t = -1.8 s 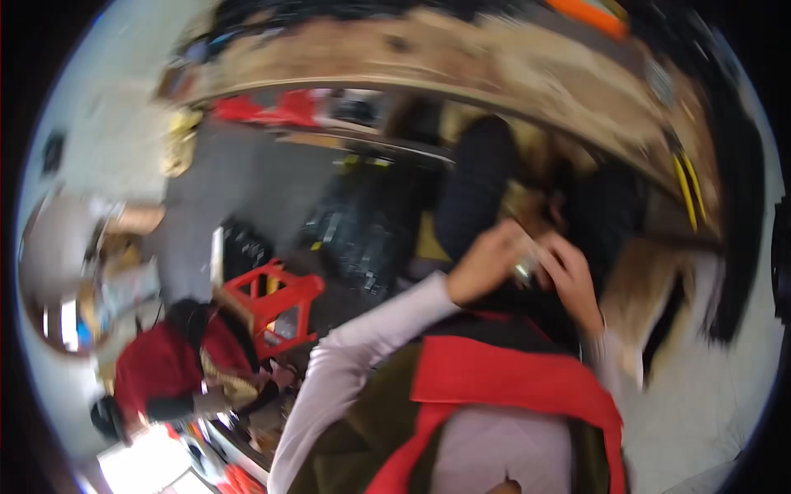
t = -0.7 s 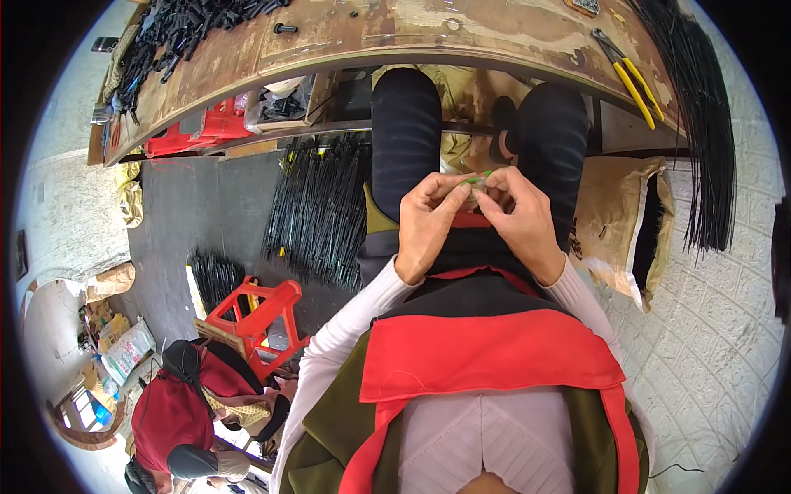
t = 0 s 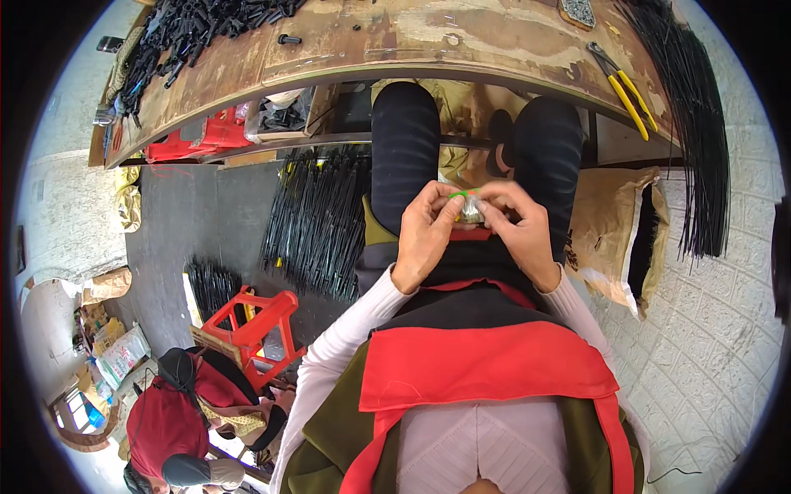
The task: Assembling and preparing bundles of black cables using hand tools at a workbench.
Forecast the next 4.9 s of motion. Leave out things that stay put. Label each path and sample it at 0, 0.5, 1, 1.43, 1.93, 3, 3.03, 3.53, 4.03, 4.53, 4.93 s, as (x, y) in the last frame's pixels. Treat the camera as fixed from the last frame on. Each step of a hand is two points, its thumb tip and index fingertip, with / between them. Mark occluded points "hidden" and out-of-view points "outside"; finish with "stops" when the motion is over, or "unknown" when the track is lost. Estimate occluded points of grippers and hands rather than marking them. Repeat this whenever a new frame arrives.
clear and green candy packet: (467, 206) (463, 209) (482, 198) (494, 202) hidden (468, 228) (466, 231) (478, 210) (473, 174) (468, 174) (465, 181)
yellow-handled cutting pliers: (622, 86) (622, 86) (622, 86) (622, 86) (622, 86) (622, 86) (622, 86) (622, 86) (609, 71) (520, 172) (523, 169)
left hand: (460, 198)/(463, 199) (483, 217)/(469, 206) (482, 210)/(477, 198) (487, 207)/(482, 199) (483, 230)/(479, 224) (472, 215)/(478, 218) (465, 216)/(471, 219) (473, 204)/(475, 199) (472, 171)/(473, 164) (462, 171)/(461, 162) (466, 179)/(467, 169)
right hand: (485, 209)/(481, 200) (478, 214)/(478, 215) (488, 203)/(495, 208) (497, 201)/(502, 207) (491, 227)/(495, 227) (482, 221)/(480, 221) (476, 222)/(474, 222) (547, 176)/(547, 174) (611, 83)/(623, 79) (544, 184)/(523, 143) (559, 178)/(521, 137)

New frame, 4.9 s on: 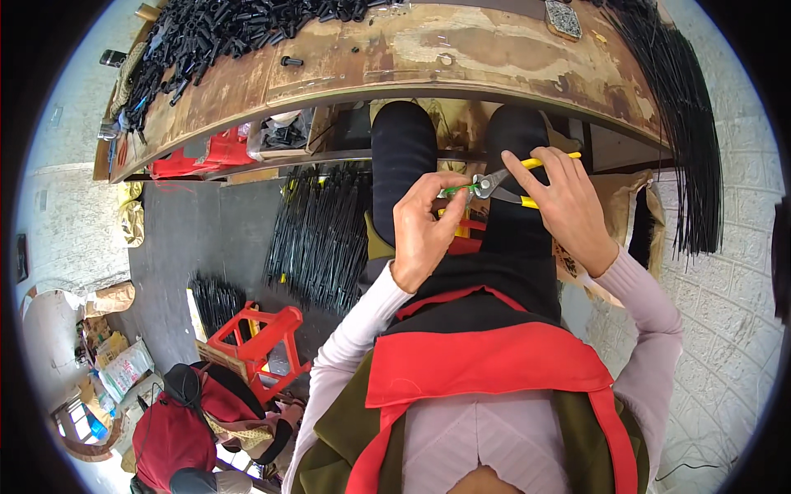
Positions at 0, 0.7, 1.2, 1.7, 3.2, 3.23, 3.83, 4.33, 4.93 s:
clear and green candy packet: (461, 195) (462, 205) (476, 189) (484, 200) (477, 185) (476, 183) (465, 175) (491, 176) (523, 267)
yellow-handled cutting pliers: (515, 182) (511, 197) (511, 195) (599, 91) (610, 95) stops
left hand: (462, 194)/(463, 184) (467, 201)/(467, 192) (463, 180)/(463, 175) (473, 193)/(474, 192) (471, 176)/(471, 176) (470, 174)/(469, 175) (448, 155)/(452, 156) (462, 162)/(464, 159) (490, 281)/(494, 258)
right hand: (551, 188)/(512, 151) (530, 198)/(520, 175) (509, 207)/(517, 192) (594, 109)/(606, 89) (480, 193)/(473, 198) (479, 192)/(474, 197) (477, 213)/(469, 204) (527, 185)/(516, 200) (612, 275)/(600, 294)

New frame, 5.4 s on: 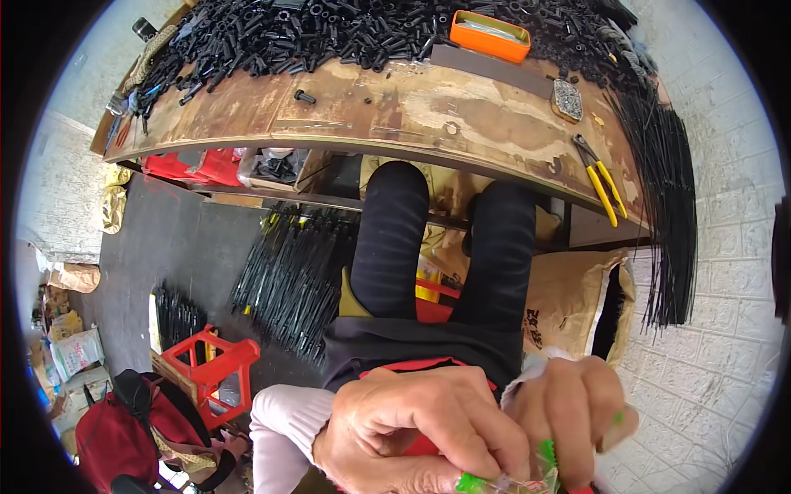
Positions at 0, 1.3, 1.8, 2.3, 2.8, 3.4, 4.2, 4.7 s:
clear and green candy packet: (513, 479) (559, 367) (355, 268) hidden hidden hidden hidden hidden
left hand: (464, 492)/(471, 484) (535, 358)/(525, 339) (341, 269)/(348, 263) (293, 174)/(297, 180) (322, 286)/(321, 281) (503, 298)/(511, 297) (468, 274)/(474, 276) (463, 273)/(470, 274)
right hand: (623, 449)/(597, 449) (585, 345)/(564, 358) (524, 253)/(520, 252) (525, 255)/(526, 252) (498, 261)/(498, 258) (585, 176)/(598, 164) (655, 192)/(669, 195) (657, 211)/(665, 209)

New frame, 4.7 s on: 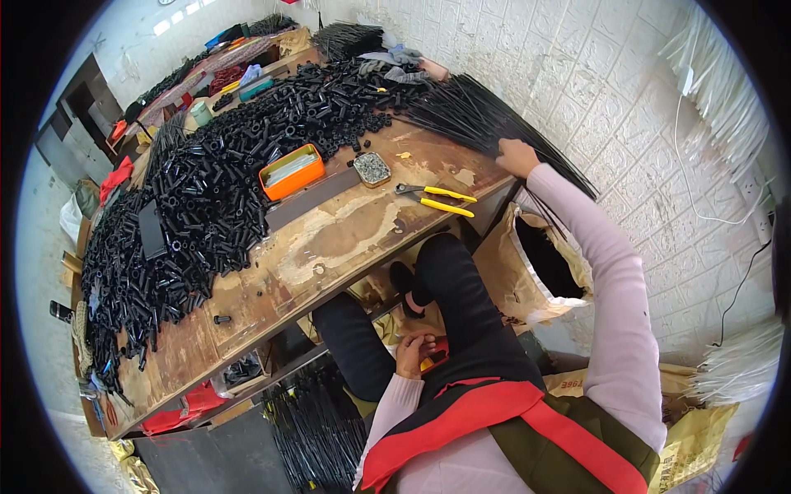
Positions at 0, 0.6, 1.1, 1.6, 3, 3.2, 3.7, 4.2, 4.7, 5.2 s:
bundle of thin black rods: hidden (500, 127) (495, 96) (443, 100) (361, 225) (355, 231) (301, 298) (316, 240) (339, 273) (375, 243)
left hand: (420, 336)/(426, 331) (413, 337)/(419, 331) (413, 337)/(418, 332) (404, 238)/(414, 236) (403, 283)/(394, 242) (369, 273)/(379, 246) (290, 270)/(307, 261) (323, 234)/(345, 227) (348, 281)/(359, 256) (381, 240)/(380, 214)
right hand: (503, 158)/(508, 149) (503, 136)/(507, 131) (496, 98)/(507, 101) (425, 42)/(412, 57) (345, 177)/(366, 180) (332, 174)/(341, 179) outside/(443, 9) (286, 117)/(273, 146) (415, 143)/(399, 139) (478, 153)/(483, 149)

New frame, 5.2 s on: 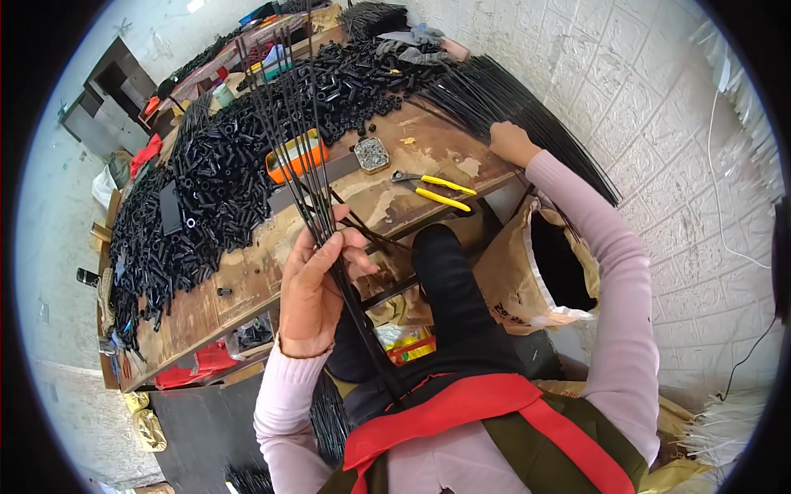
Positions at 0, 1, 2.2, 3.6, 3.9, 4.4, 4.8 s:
bundle of thin black rods: (329, 241) (283, 255) (270, 236) (287, 238) (329, 268) (311, 225) (305, 223)
left hand: (330, 240)/(340, 212) (284, 257)/(304, 241) (245, 222)/(266, 212) (255, 227)/(298, 202) (279, 210)/(319, 203) (300, 257)/(302, 239) (282, 243)/(279, 223)
right hand: (487, 141)/(494, 137) (292, 171)/(290, 186) (269, 80)/(270, 98) (244, 204)/(237, 203) (346, 320)/(338, 318) (326, 270)/(318, 264) (328, 274)/(324, 270)

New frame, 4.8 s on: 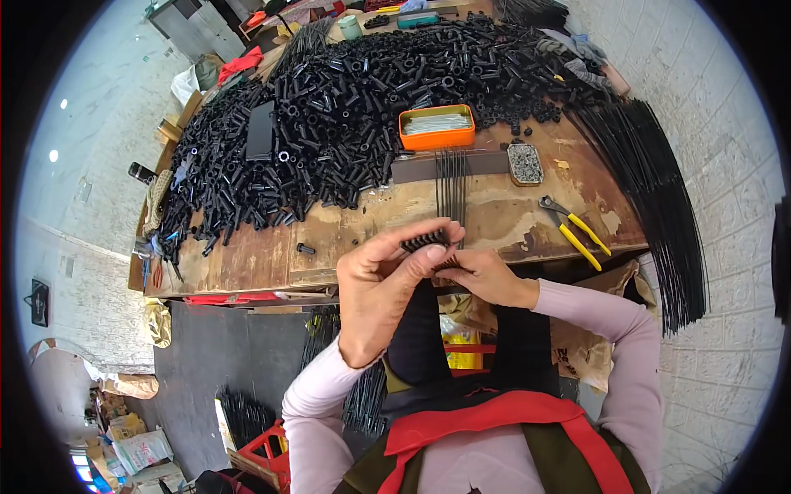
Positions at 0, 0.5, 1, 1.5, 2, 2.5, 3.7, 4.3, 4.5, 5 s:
bundle of thin black rods: (450, 222) (445, 223) (438, 219) (435, 244) (439, 263) (440, 259) (457, 230) stops
thin silver wire pin: hidden hidden hidden hidden (458, 229) (464, 225) (515, 296) (512, 294) (508, 290) (516, 278)
left hand: (436, 253)/(438, 224) (459, 274)/(468, 245) (463, 276)/(472, 234) (438, 240)/(444, 217) (440, 237)/(446, 215) (445, 241)/(452, 219) (452, 276)/(480, 233) (445, 262)/(481, 229) (449, 267)/(482, 230) (459, 280)/(482, 229)
right hand: (442, 277)/(438, 270) (466, 164)/(468, 162) (439, 118)/(440, 118) (505, 223)/(456, 207) (512, 242)/(460, 222) (520, 234)/(498, 215) (439, 120)/(439, 118) (453, 125)/(443, 121) (441, 120)/(438, 119) (458, 134)/(448, 130)

